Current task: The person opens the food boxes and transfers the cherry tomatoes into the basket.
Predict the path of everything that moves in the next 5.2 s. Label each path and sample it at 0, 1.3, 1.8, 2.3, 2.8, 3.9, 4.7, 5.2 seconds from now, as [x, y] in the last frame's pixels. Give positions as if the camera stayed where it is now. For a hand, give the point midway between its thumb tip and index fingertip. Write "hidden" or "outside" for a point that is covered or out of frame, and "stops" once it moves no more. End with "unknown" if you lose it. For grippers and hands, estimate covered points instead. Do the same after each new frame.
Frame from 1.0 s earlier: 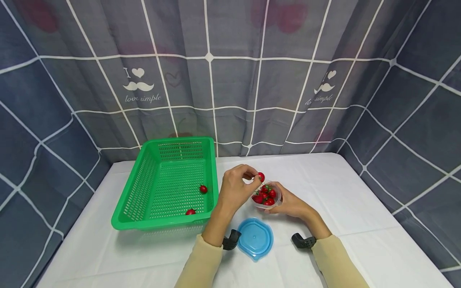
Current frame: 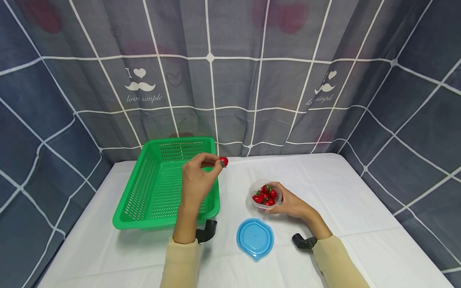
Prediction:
red cherry tomato: [224, 162] [202, 211] stops
left hand: [216, 163] [201, 161] [222, 163] [246, 173] [259, 183] [265, 192] [266, 194] [270, 194]

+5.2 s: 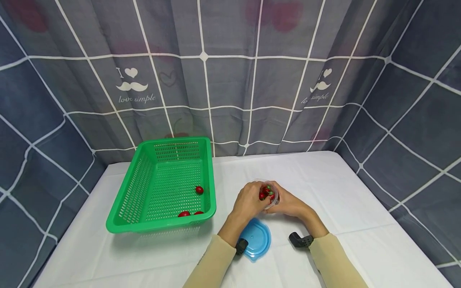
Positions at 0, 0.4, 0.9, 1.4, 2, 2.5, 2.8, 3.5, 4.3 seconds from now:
red cherry tomato: hidden hidden hidden hidden [267, 187] [262, 177] [256, 172] [234, 163] [203, 160]
left hand: [266, 194] [268, 197] [270, 198] [269, 198] [265, 189] [260, 180] [253, 174] [230, 166] [198, 160]

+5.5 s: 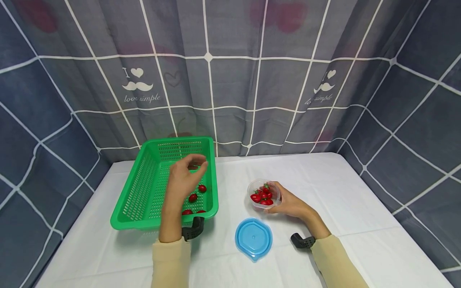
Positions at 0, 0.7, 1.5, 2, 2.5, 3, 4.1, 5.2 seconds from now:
red cherry tomato: hidden hidden hidden hidden hidden hidden [269, 190] [265, 171]
left hand: [203, 163] [230, 165] [257, 179] [263, 189] [265, 193] [267, 194] [270, 193] [264, 174]

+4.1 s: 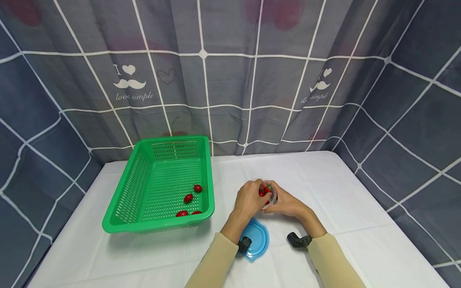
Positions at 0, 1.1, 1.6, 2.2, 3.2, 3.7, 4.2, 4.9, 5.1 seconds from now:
red cherry tomato: [265, 190] [261, 171] [247, 163] [217, 156] [193, 165] [199, 197] stops
left hand: [267, 193] [260, 173] [246, 167] [216, 158] [190, 166] [191, 166] [206, 160] [239, 171] [247, 176]

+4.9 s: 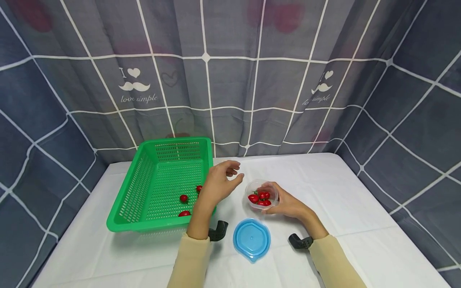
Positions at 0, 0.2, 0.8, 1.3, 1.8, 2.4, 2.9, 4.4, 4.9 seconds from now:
red cherry tomato: hidden hidden hidden hidden hidden hidden [264, 196] [260, 176] [242, 165]
left hand: [240, 171] [249, 177] [263, 191] [265, 197] [264, 198] [266, 199] [267, 199] [263, 177] [243, 167]

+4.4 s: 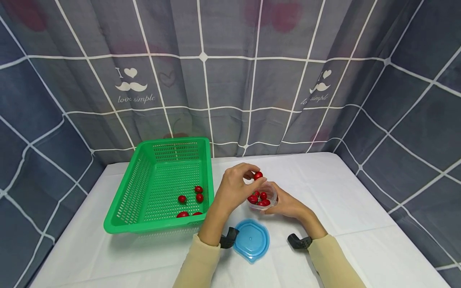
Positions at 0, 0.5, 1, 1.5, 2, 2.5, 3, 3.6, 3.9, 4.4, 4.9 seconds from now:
red cherry tomato: [258, 176] [240, 166] [221, 161] [201, 163] [194, 163] [188, 211] stops
left hand: [261, 177] [242, 168] [222, 162] [200, 162] [193, 162] [194, 162] [215, 165] [237, 174] [244, 179] [254, 189] [259, 200]

